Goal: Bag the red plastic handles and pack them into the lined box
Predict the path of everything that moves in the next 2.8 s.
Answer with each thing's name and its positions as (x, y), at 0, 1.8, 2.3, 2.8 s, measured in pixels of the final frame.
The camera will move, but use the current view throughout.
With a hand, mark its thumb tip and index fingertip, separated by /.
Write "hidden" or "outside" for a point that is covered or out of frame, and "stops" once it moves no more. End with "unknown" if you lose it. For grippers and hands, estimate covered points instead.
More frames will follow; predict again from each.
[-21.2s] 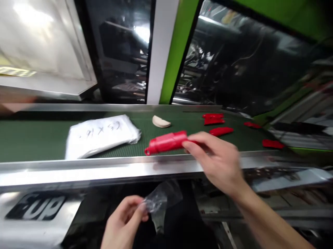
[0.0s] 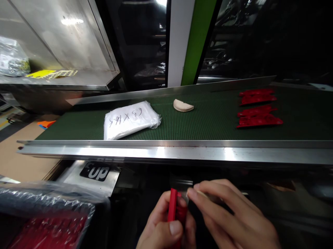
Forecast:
red plastic handle: hidden (164, 209) (165, 184) (163, 141)
small trimming knife: (186, 196) (194, 206) (210, 187) (227, 170)
right hand: (211, 203)/(192, 191) (215, 212)/(197, 206) unknown

